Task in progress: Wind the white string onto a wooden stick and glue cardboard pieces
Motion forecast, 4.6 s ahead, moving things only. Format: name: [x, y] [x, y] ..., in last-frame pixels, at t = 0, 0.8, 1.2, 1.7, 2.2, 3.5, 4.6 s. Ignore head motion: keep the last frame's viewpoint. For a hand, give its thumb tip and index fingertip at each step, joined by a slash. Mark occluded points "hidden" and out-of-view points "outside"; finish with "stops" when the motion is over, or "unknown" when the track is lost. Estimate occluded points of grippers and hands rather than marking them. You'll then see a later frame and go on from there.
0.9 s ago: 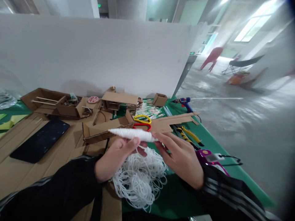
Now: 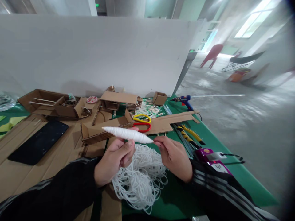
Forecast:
wooden stick wound with white string: [129, 134] [130, 134] [133, 134] [134, 134] [148, 153] [155, 151] [154, 153]
loose pile of white string: [140, 176] [139, 171] [139, 168] [140, 164] [143, 178] [140, 171] [141, 170]
left hand: [135, 139]/[138, 128] [135, 138]/[139, 130] [131, 134]/[133, 127] [132, 135]/[134, 126] [148, 159]/[151, 148] [136, 166]/[127, 166] [136, 171]/[140, 151]
right hand: [157, 142]/[154, 143] [157, 143]/[157, 142] [161, 140]/[159, 143] [162, 138]/[159, 142] [146, 164]/[144, 141] [148, 162]/[148, 159] [147, 168]/[147, 163]

